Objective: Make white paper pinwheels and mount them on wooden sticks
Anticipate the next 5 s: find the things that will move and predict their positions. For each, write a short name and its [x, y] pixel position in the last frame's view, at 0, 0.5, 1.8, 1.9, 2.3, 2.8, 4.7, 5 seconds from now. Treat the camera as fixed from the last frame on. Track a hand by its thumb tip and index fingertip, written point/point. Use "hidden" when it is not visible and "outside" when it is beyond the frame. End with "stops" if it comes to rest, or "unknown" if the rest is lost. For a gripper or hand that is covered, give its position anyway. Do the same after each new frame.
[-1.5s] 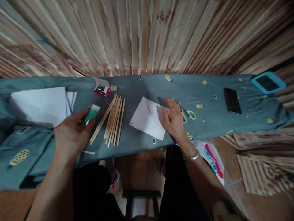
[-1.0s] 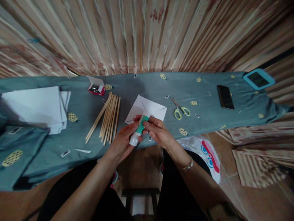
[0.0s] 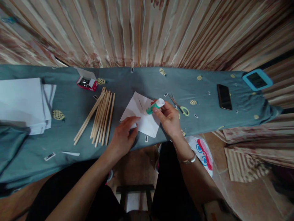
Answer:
green and white glue stick: [155, 107] [151, 108] [146, 109] [146, 109] [146, 108] [147, 108] [153, 106] [162, 104]
left hand: [136, 127]/[141, 120] [137, 130]/[143, 122] [146, 131]/[151, 126] [146, 132]/[151, 126] [147, 131]/[150, 126] [146, 131]/[150, 126] [145, 131]/[149, 129] [141, 131]/[150, 123]
right hand: [153, 109]/[153, 105] [149, 111]/[152, 99] [145, 115]/[145, 98] [145, 115]/[145, 97] [145, 114]/[148, 94] [145, 114]/[149, 94] [147, 112]/[155, 93] [160, 105]/[166, 94]

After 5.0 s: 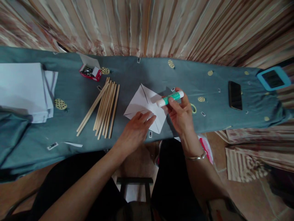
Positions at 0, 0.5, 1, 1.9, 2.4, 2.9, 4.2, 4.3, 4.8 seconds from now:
green and white glue stick: [171, 98] [169, 106] [164, 110] [155, 115] [144, 120] [71, 103] [78, 103] stops
white glue stick cap: hidden [143, 119] [146, 118] [142, 120] [131, 124] [56, 112] [66, 112] stops
left hand: [146, 126]/[155, 118] [152, 121]/[147, 113] [153, 123]/[149, 111] [148, 124]/[147, 114] [139, 126]/[138, 117] [73, 108]/[67, 101] [151, 133]/[153, 125] [151, 131]/[152, 125] [149, 128]/[150, 125]
right hand: [168, 99]/[175, 87] [174, 102]/[170, 98] [169, 109]/[168, 104] [155, 118]/[159, 110] [145, 123]/[148, 114] [157, 120]/[158, 111] [161, 128]/[153, 120] [161, 127]/[153, 120] [159, 128]/[154, 123]

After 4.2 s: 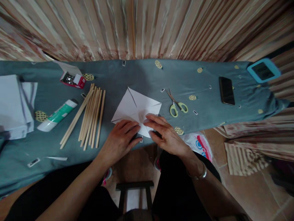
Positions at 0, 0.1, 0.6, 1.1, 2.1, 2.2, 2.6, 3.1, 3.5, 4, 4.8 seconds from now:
left hand: [141, 138]/[143, 129] [141, 136]/[142, 129] [139, 133]/[140, 129] [138, 132]/[139, 126] [136, 129]/[140, 124] stops
right hand: [152, 132]/[143, 125] [151, 131]/[143, 125] [149, 133]/[143, 127] [145, 123]/[144, 124] [142, 119]/[141, 119] [142, 119]/[141, 119] [143, 118]/[141, 120] [142, 119]/[140, 119] [142, 119]/[138, 119] [142, 120]/[137, 118] [144, 120]/[137, 116]

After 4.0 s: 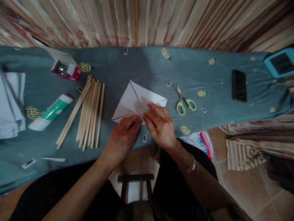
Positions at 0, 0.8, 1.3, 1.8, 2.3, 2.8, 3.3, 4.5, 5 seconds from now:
white paper square with diagonal cuts (pinwheel): [139, 107] [139, 107] [139, 107] [139, 107] [140, 110] [138, 111] [138, 116] stops
left hand: [139, 129]/[145, 123] [139, 128]/[144, 122] [140, 128]/[143, 122] [140, 128]/[144, 122] [140, 127]/[143, 124] [123, 121]/[132, 116] [145, 140]/[146, 134] [141, 140]/[144, 132] [140, 139]/[143, 133]
right hand: [145, 118]/[140, 116] [148, 118]/[140, 113] [145, 119]/[140, 112] [144, 119]/[139, 112] [162, 105]/[160, 91] [160, 112]/[158, 107] [158, 123]/[158, 118] [146, 122]/[144, 123] [144, 122]/[144, 124]

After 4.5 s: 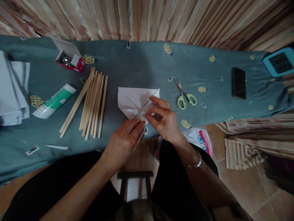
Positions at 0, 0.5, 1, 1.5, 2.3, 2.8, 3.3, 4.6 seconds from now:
white paper square with diagonal cuts (pinwheel): [139, 108] [139, 108] [139, 108] [139, 108] [139, 108] [140, 108] [143, 107] [146, 110]
left hand: [142, 131]/[145, 124] [141, 130]/[145, 124] [142, 131]/[145, 125] [141, 132]/[144, 125] [141, 131]/[144, 125] [141, 130]/[145, 126] [132, 122]/[139, 118] [147, 132]/[150, 127]
right hand: [147, 115]/[146, 116] [146, 115]/[145, 116] [145, 115]/[145, 116] [145, 116]/[138, 113] [149, 117]/[138, 110] [155, 92]/[157, 76] [163, 101]/[163, 93] [166, 129]/[160, 121]

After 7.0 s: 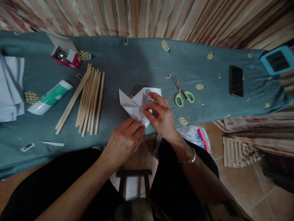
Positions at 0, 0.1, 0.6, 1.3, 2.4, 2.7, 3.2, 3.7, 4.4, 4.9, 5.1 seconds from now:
left hand: [143, 131]/[144, 131] [143, 132]/[144, 131] [143, 131]/[145, 131] [144, 132]/[145, 130] [142, 132]/[144, 130] [135, 124]/[137, 123] [126, 109]/[129, 110] [123, 107]/[127, 107] [122, 106]/[126, 106] [124, 108]/[128, 108] [126, 109]/[129, 109]
right hand: [146, 111]/[143, 112] [146, 111]/[143, 112] [146, 111]/[142, 111] [145, 111]/[143, 111] [148, 118]/[141, 111] [149, 119]/[140, 111] [149, 118]/[141, 110] [148, 118]/[138, 109] [147, 119]/[139, 109] [146, 117]/[136, 108] [148, 119]/[138, 106]

